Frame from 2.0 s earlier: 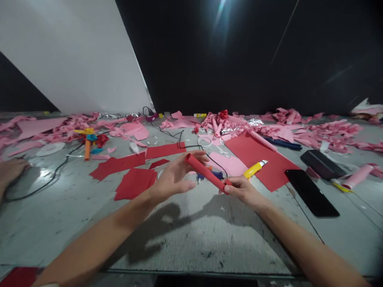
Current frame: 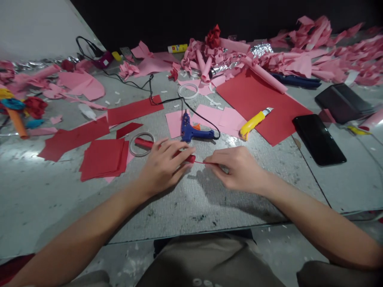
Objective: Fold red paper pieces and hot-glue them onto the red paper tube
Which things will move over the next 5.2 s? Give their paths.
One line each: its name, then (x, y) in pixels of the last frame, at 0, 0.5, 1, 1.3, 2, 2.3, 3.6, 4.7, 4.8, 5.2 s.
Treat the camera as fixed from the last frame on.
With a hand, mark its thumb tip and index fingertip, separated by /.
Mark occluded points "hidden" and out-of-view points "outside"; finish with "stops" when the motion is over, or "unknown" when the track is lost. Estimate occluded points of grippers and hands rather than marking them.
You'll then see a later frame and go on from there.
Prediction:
small red paper strip: (208, 163) (197, 179) (193, 171) (190, 183) (195, 179) (195, 163) stops
left hand: (190, 165)/(196, 153) (192, 172)/(192, 176) (181, 161)/(181, 173) (181, 165)/(182, 173) (190, 176)/(194, 175) (191, 166)/(188, 162) (191, 164)/(195, 161) stops
right hand: (208, 165)/(204, 169) (200, 180)/(196, 185) (204, 171)/(196, 175) (200, 185)/(200, 182) (200, 185)/(197, 179) (198, 166)/(202, 160) (200, 164)/(195, 164) (201, 164)/(194, 168) stops

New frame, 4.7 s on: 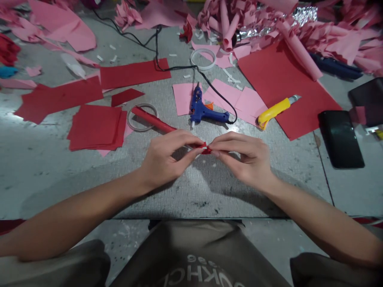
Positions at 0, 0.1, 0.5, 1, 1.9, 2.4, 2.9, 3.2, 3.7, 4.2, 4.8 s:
red paper tube: (166, 128) (166, 128) (166, 128) (166, 128) (166, 128) (166, 128) (166, 128) (167, 129) (166, 133) (171, 135) (169, 136)
small red paper strip: (206, 149) (206, 149) (206, 150) (206, 150) (206, 153) (206, 154) (208, 152) (208, 147) (212, 145) (215, 146) (217, 149)
left hand: (204, 149)/(207, 148) (204, 149)/(206, 147) (204, 150)/(207, 147) (204, 150)/(206, 147) (202, 151)/(207, 151) (204, 153)/(209, 153) (206, 154)/(206, 155) (197, 143)/(203, 140) (197, 147)/(203, 140) (197, 149)/(207, 140) (196, 149)/(207, 138)
right hand: (215, 149)/(206, 153) (215, 149)/(207, 153) (215, 150)/(207, 154) (214, 151)/(207, 154) (210, 154)/(209, 159) (209, 153)/(209, 155) (207, 157)/(206, 154) (210, 151)/(211, 148) (213, 145)/(215, 146) (217, 146)/(216, 150) (217, 152)/(208, 147)

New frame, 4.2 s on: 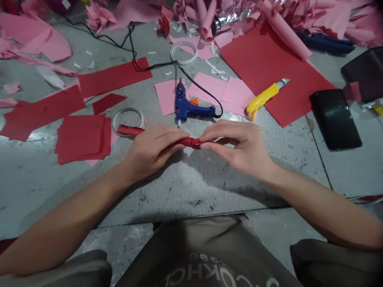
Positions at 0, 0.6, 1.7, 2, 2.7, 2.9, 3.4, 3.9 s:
red paper tube: (157, 137) (154, 138) (153, 144) (149, 142) (152, 144) stops
small red paper strip: (199, 143) (200, 146) (196, 146) (196, 140) (204, 145) (206, 146) (207, 148) (202, 151)
left hand: (184, 148)/(192, 137) (183, 148)/(192, 136) (189, 154)/(195, 141) (185, 147)/(191, 134) (186, 150)/(193, 139) (187, 153)/(195, 142) (188, 155)/(196, 142) (188, 155)/(197, 144)
right hand: (201, 143)/(199, 147) (202, 149)/(189, 146) (202, 148)/(193, 153) (204, 141)/(195, 141) (200, 145)/(197, 145) (199, 147)/(197, 150) (201, 148)/(199, 154) (204, 151)/(201, 160)

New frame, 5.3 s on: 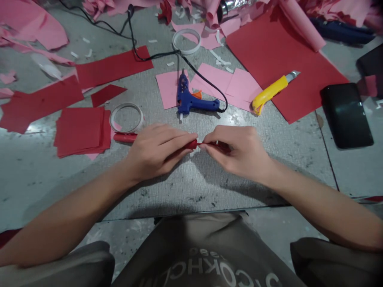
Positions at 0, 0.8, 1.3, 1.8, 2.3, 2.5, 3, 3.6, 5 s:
small red paper strip: (208, 144) (210, 146) (212, 150) (203, 152) (201, 153) (206, 150) (201, 147) (205, 144) (200, 146)
left hand: (189, 151)/(199, 138) (194, 156)/(203, 147) (194, 158)/(202, 154) (189, 151)/(192, 144) (187, 151)/(192, 147) (187, 153)/(193, 150) (189, 157)/(197, 152) (193, 159)/(197, 151) (189, 154)/(195, 148)
right hand: (204, 145)/(206, 150) (205, 148)/(206, 148) (207, 150)/(204, 154) (224, 137)/(203, 134) (223, 159)/(205, 167) (216, 161)/(207, 166) (210, 153)/(201, 158) (206, 151)/(202, 155) (204, 150)/(200, 146)

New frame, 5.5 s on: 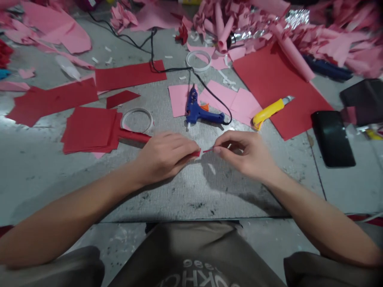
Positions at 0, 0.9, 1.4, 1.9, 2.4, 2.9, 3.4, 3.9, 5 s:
red paper tube: (159, 143) (149, 146) stops
small red paper strip: (211, 149) (165, 130) (156, 112) (153, 121) (180, 131) (167, 115) (171, 112) (179, 120) (181, 123)
blue hot glue gun: (198, 113) (193, 109) (206, 101) (220, 122) (217, 116) (237, 112) (230, 132) (228, 141) (227, 141)
pink paper square with glue spot: (180, 100) (180, 100) (180, 100) (195, 121) (193, 118) (189, 113) stops
left hand: (195, 156)/(198, 152) (166, 121)/(163, 124) (160, 113)/(159, 117) (168, 125)/(174, 122) (177, 129)/(182, 129) (169, 119)/(180, 107) (172, 118)/(177, 130) (179, 126)/(184, 138) (182, 130)/(191, 133)
right hand: (214, 147)/(214, 150) (207, 134)/(195, 120) (210, 110)/(207, 102) (221, 129)/(220, 125) (216, 123)/(218, 122) (221, 117)/(232, 126) (211, 137)/(223, 142) (210, 144)/(225, 149) (215, 141)/(230, 150)

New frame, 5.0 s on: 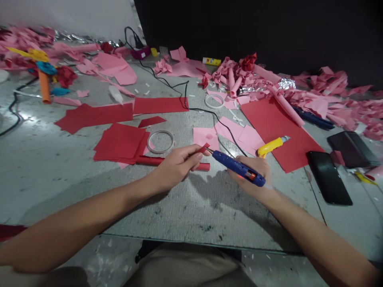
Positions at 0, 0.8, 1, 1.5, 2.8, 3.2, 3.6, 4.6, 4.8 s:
red paper tube: (172, 163) (172, 163) (172, 163) (172, 163) (172, 163) (179, 163) (183, 166) (186, 170) (187, 170)
small red paper strip: (203, 148) (203, 149) (204, 149) (201, 149) (239, 156) (233, 166) (225, 175) stops
blue hot glue gun: (238, 167) (237, 166) (237, 164) (227, 149) (224, 151) stops
left hand: (205, 154)/(209, 157) (204, 154)/(209, 156) (203, 155)/(209, 156) (200, 151)/(205, 160) (207, 174)/(210, 161) (208, 173)/(208, 167) (209, 179)/(213, 169) (214, 183)/(216, 172) (217, 184)/(218, 172)
right hand: (228, 167)/(240, 176) (228, 166)/(243, 176) (228, 165)/(243, 174) (227, 156)/(223, 149) (236, 157)/(238, 158) (238, 169)/(232, 167) (232, 176)/(226, 174) (229, 185)/(224, 177) (230, 184)/(226, 175)

